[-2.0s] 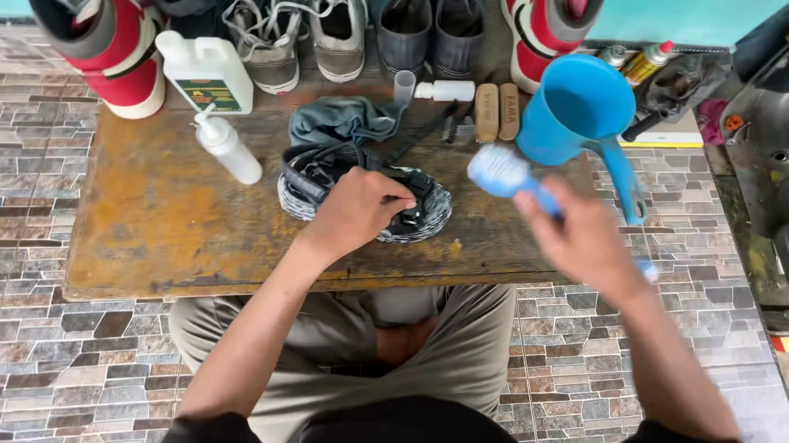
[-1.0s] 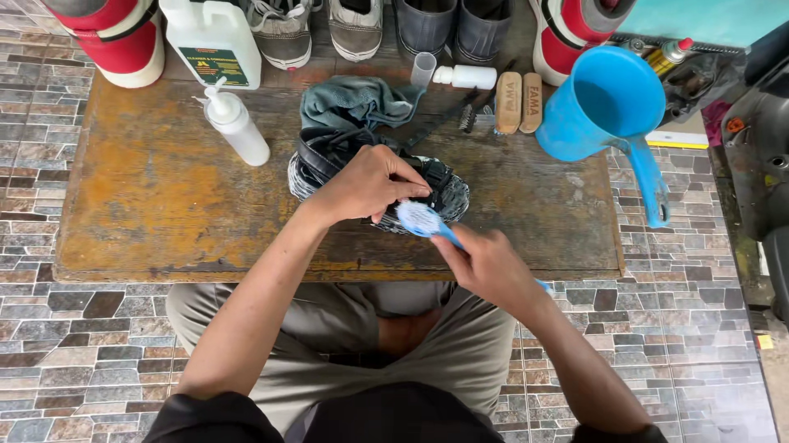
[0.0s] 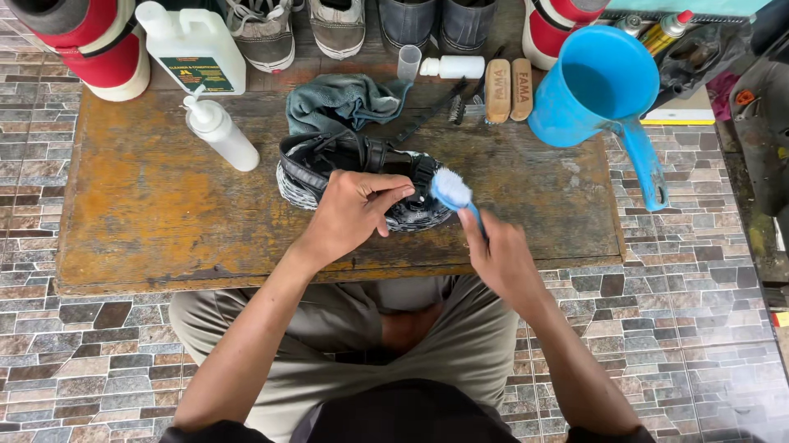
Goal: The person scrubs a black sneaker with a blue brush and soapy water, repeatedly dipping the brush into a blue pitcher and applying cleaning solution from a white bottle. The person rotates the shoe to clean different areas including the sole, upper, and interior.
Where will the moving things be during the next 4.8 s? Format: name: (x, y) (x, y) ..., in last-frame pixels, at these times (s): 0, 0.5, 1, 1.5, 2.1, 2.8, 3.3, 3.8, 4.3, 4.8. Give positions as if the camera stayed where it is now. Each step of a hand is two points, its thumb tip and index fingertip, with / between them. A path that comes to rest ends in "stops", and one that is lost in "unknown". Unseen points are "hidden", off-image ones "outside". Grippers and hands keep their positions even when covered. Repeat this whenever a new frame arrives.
blue brush with white bristles: (470, 213) (473, 239) (456, 243) (435, 240) (470, 247) (498, 210) (476, 195) (474, 187) (486, 189) (461, 206)
left hand: (398, 187)/(414, 176) (395, 186)/(415, 176) (396, 189)/(412, 180) (398, 186)/(414, 176) (417, 180)/(433, 169) (414, 210)/(402, 195) (407, 207)/(393, 183) (406, 208)/(392, 177) (400, 225)/(392, 181) (411, 221)/(394, 206)
right hand: (466, 210)/(476, 247) (469, 236)/(489, 270) (444, 253)/(465, 278) (427, 243)/(445, 265) (461, 254)/(479, 255) (487, 215)/(494, 237) (462, 203)/(479, 227) (458, 189)/(481, 221) (472, 193)/(488, 225) (452, 212)/(464, 240)

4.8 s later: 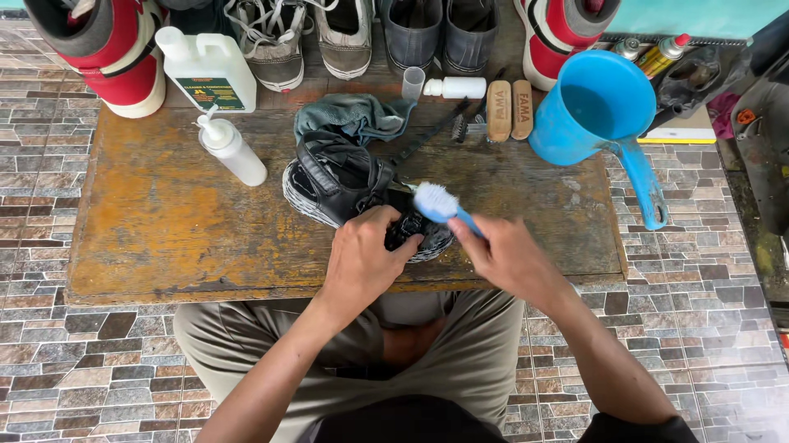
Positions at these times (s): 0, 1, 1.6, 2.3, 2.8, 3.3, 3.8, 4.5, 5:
black strapped sandal shoe: (366, 198) (367, 198) (366, 197) (363, 197) (364, 198) (364, 200) (366, 212) (400, 226) (406, 225)
blue brush with white bristles: (465, 221) (470, 216) (488, 217) (468, 217) (477, 233) (489, 218) (482, 220) (528, 222) (497, 255)
left hand: (416, 236)/(399, 221) (422, 232)/(397, 201) (420, 226)/(404, 208) (418, 233)/(397, 214) (412, 221)/(403, 218) (418, 231)/(403, 215) (337, 226)/(345, 169) (402, 225)/(386, 230) (423, 233)/(391, 235)
right hand: (456, 227)/(467, 255) (460, 216)/(483, 251) (479, 218)/(499, 252) (454, 226)/(469, 252) (463, 234)/(487, 266) (480, 221)/(505, 257) (476, 223)/(501, 259) (519, 223)/(524, 250) (492, 256)/(486, 285)

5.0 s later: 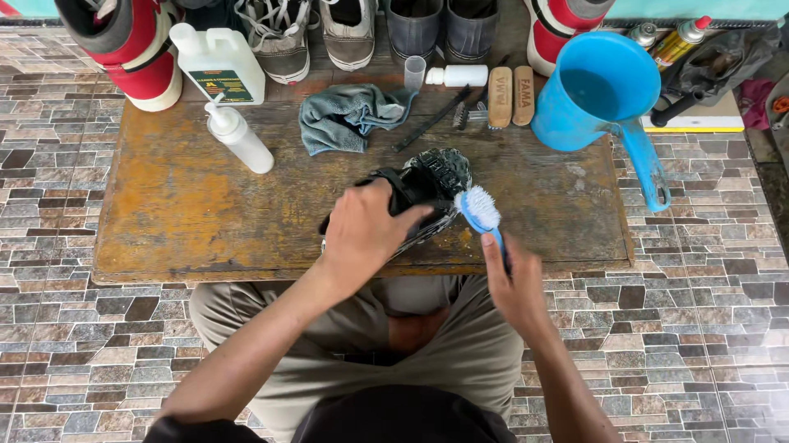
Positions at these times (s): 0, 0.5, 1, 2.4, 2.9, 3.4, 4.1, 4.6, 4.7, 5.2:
black strapped sandal shoe: (402, 206) (393, 191) (395, 198) (401, 197) (401, 199) (398, 196) (385, 194) (388, 197) stops
blue brush with white bristles: (494, 237) (469, 216) (454, 199) (632, 89) (642, 74) (663, 86) (447, 197) (458, 195) (447, 211) (437, 222)
left hand: (418, 214)/(387, 216) (393, 162)/(377, 188) (392, 171)/(383, 191) (408, 186)/(377, 215) (399, 184)/(367, 207) (398, 160)/(396, 198) (378, 161)/(373, 201) (390, 170)/(382, 206) stops
right hand: (488, 238)/(484, 268) (463, 217)/(463, 255) (450, 202)/(448, 240) (595, 81)/(613, 82) (624, 68)/(636, 56) (638, 87)/(654, 91) (444, 203)/(446, 220) (454, 200)/(454, 223) (444, 216)/(443, 234) (433, 224)/(433, 251)

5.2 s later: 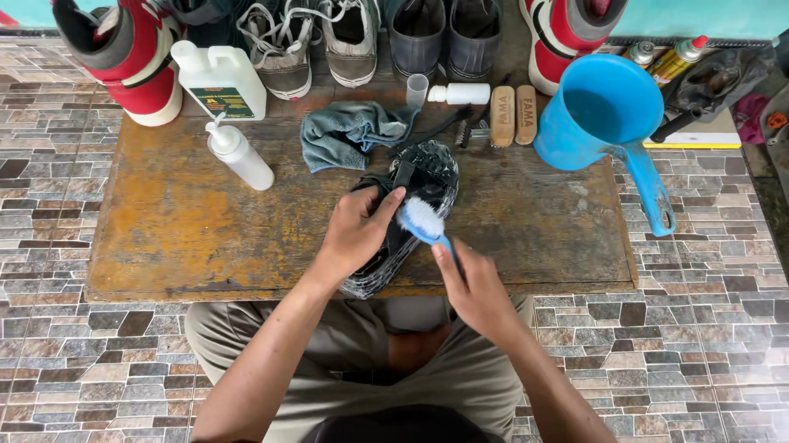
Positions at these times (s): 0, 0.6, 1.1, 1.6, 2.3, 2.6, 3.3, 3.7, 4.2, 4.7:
blue brush with white bristles: (441, 244) (445, 245) (443, 245) (446, 262) (434, 275) (441, 265) (422, 253) (448, 228) (453, 233) (467, 249)
left hand: (393, 188)/(383, 225) (397, 190)/(383, 226) (400, 192)/(392, 227) (400, 195)/(391, 226) (398, 189)/(366, 216) (388, 189)/(382, 218) (383, 184)/(389, 207) (402, 198)/(391, 228) (398, 197)/(383, 230) (391, 218)/(392, 229)
right hand: (437, 247)/(436, 273) (441, 250)/(437, 271) (438, 254)/(434, 268) (441, 270)/(439, 289) (428, 284)/(425, 291) (437, 269)/(432, 291) (414, 262)/(415, 285) (443, 234)/(442, 261) (447, 235)/(452, 264) (461, 251)/(456, 284)

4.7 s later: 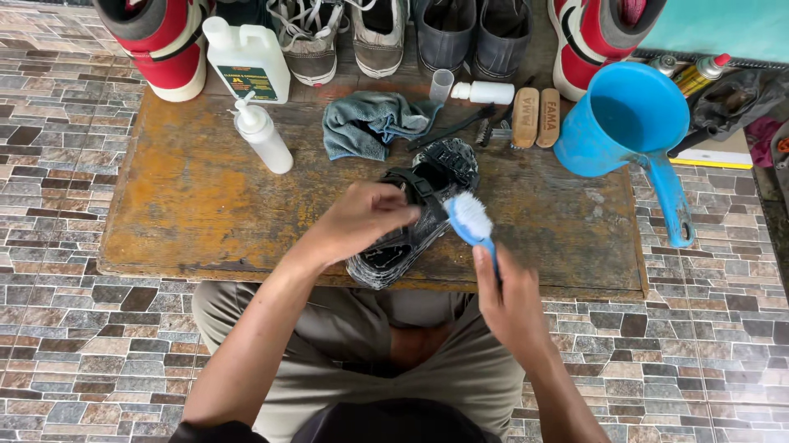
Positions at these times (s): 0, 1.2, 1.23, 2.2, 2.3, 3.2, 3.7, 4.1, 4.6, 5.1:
blue brush with white bristles: (487, 245) (449, 260) (450, 259) (445, 272) (442, 243) (507, 235) (475, 257) (478, 262) (483, 260) (452, 253)
left hand: (413, 209)/(411, 220) (397, 236)/(413, 210) (398, 236)/(414, 210) (395, 247)/(413, 213) (397, 242)/(416, 205) (394, 240)/(413, 207) (394, 245)/(411, 215) (394, 239)/(413, 205) (393, 241)/(412, 206) (385, 241)/(411, 206)
right hand: (481, 247)/(473, 280) (441, 269)/(449, 287) (440, 263)/(449, 282) (435, 285)/(442, 287) (433, 248)/(444, 272) (502, 242)/(495, 274) (466, 267)/(464, 284) (474, 262)/(470, 295) (475, 263)/(471, 297) (447, 260)/(449, 285)

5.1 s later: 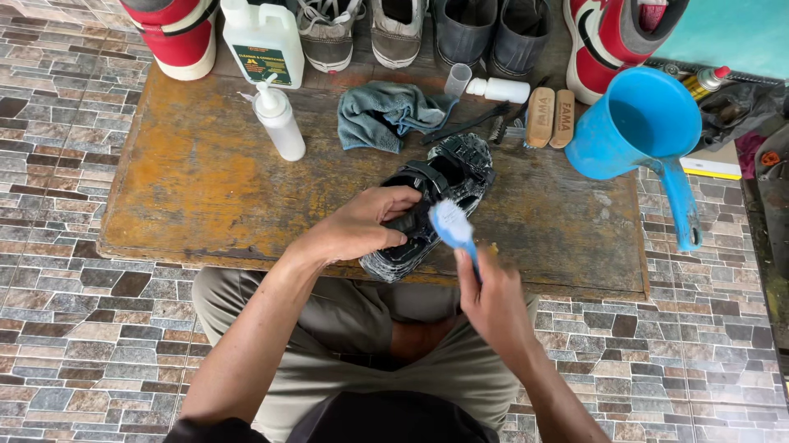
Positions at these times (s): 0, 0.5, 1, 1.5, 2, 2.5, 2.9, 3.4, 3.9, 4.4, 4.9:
black strapped sandal shoe: (427, 207) (427, 206) (427, 206) (425, 207) (426, 207) (427, 207) (427, 209) (420, 213) (430, 211) (442, 202) (455, 193)
blue brush with white bristles: (469, 249) (469, 260) (472, 241) (457, 235) (457, 244) (463, 246) (481, 236) (445, 251) (482, 249) (487, 236) (532, 256)
left hand: (401, 233)/(428, 200) (402, 234)/(427, 199) (404, 234)/(430, 199) (407, 234)/(434, 195) (409, 234)/(434, 198) (406, 235)/(432, 199) (405, 240)/(423, 201) (381, 246)/(383, 236) (395, 248)/(393, 237) (455, 221)/(447, 213) (463, 231)/(458, 228)
right hand: (464, 255)/(464, 280) (462, 264)/(461, 292) (469, 244)/(472, 270) (453, 243)/(456, 259) (451, 248)/(462, 278) (460, 248)/(465, 276) (479, 239)/(485, 273) (433, 259)/(443, 279) (479, 253)/(476, 283) (494, 236)/(460, 265) (532, 259)/(508, 279)

